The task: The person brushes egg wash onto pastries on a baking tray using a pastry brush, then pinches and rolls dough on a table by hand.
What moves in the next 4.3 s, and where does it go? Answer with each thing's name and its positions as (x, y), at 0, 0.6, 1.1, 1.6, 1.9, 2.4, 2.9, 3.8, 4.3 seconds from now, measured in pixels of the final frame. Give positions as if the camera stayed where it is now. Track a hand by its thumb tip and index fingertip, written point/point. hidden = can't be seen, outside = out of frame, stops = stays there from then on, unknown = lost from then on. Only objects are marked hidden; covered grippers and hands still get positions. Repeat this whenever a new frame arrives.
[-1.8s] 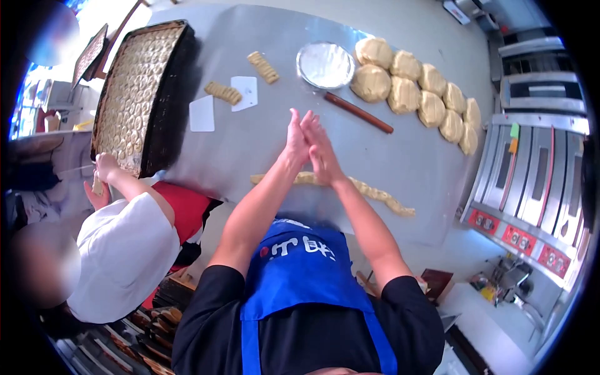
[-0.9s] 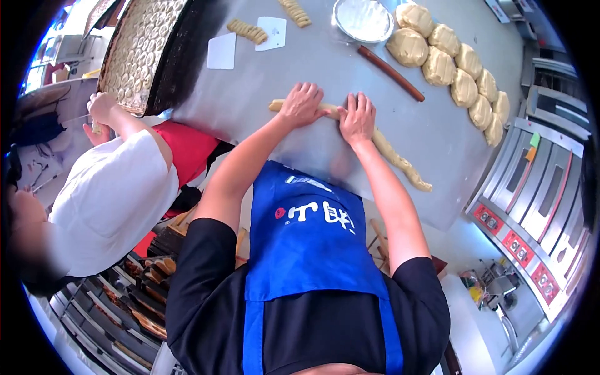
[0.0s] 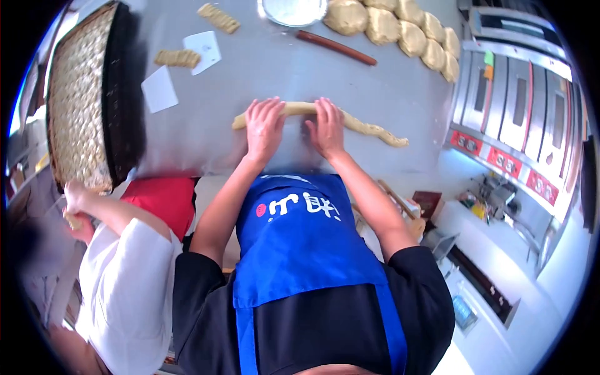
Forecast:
long dough rope: (319, 110) (351, 115) (359, 106) (369, 114) (363, 114) (366, 111) (333, 115) (361, 127) (352, 112)
left hand: (284, 116)/(283, 104) (366, 134)/(369, 111) (366, 118)/(362, 95) (379, 134)/(383, 106) (378, 136)/(386, 117) (390, 121)/(388, 97) (341, 129)/(336, 112) (322, 137)/(319, 115) (323, 112)/(311, 89)
right hand: (307, 123)/(315, 101) (373, 134)/(387, 119) (384, 126)/(394, 112) (394, 131)/(401, 115) (387, 142)/(396, 124) (395, 111)/(409, 95) (396, 122)/(404, 111) (328, 139)/(333, 114) (332, 117)/(342, 93)

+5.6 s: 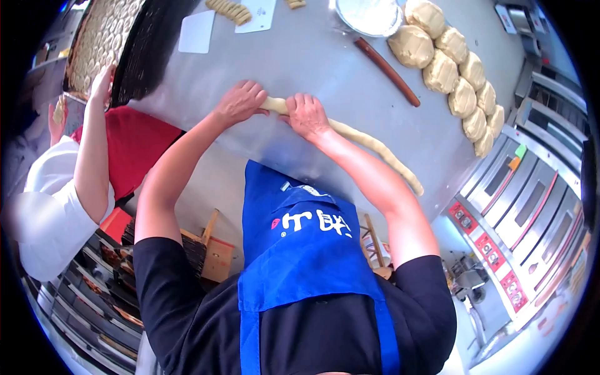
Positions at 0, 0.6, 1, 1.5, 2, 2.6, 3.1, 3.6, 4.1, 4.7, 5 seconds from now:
long dough rope: (341, 129) (308, 120) (296, 114) (302, 126) (326, 133) (330, 128) (339, 136) (348, 130) (347, 135) (361, 128) (359, 136)
left hand: (266, 114)/(259, 96) (241, 95)/(229, 79) (212, 99)/(220, 95) (210, 101)/(235, 85) (243, 85)/(247, 85) (235, 82)/(224, 78) (281, 133)/(284, 107) (281, 116)/(282, 96) (379, 159)/(387, 137) (394, 143)/(397, 116) (330, 137)/(331, 107)
right hand: (282, 118)/(294, 106) (251, 115)/(260, 99) (233, 106)/(238, 95) (238, 112)/(233, 93) (284, 116)/(280, 102) (328, 131)/(334, 117) (294, 154)/(298, 129) (300, 134)/(319, 109) (378, 164)/(393, 149) (401, 142)/(418, 131) (372, 152)/(392, 137)

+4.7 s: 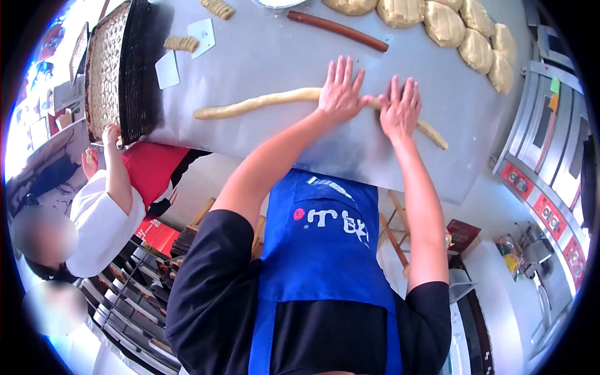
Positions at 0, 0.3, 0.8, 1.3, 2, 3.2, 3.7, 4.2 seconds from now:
long dough rope: (326, 95) (319, 103) (297, 102) (306, 103) (334, 108) (350, 118) (356, 110) (344, 109)
left hand: (371, 98)/(362, 68) (293, 114)/(278, 85) (271, 118)/(267, 89) (297, 120)/(294, 96) (349, 125)/(352, 90) (401, 165)/(409, 144) (431, 119)/(432, 92) (368, 128)/(363, 106)
right hand: (380, 95)/(397, 77) (339, 115)/(357, 90) (289, 110)/(296, 95) (304, 110)/(311, 100) (368, 115)/(383, 97) (405, 173)/(420, 154) (434, 122)/(448, 105) (435, 151)/(448, 137)

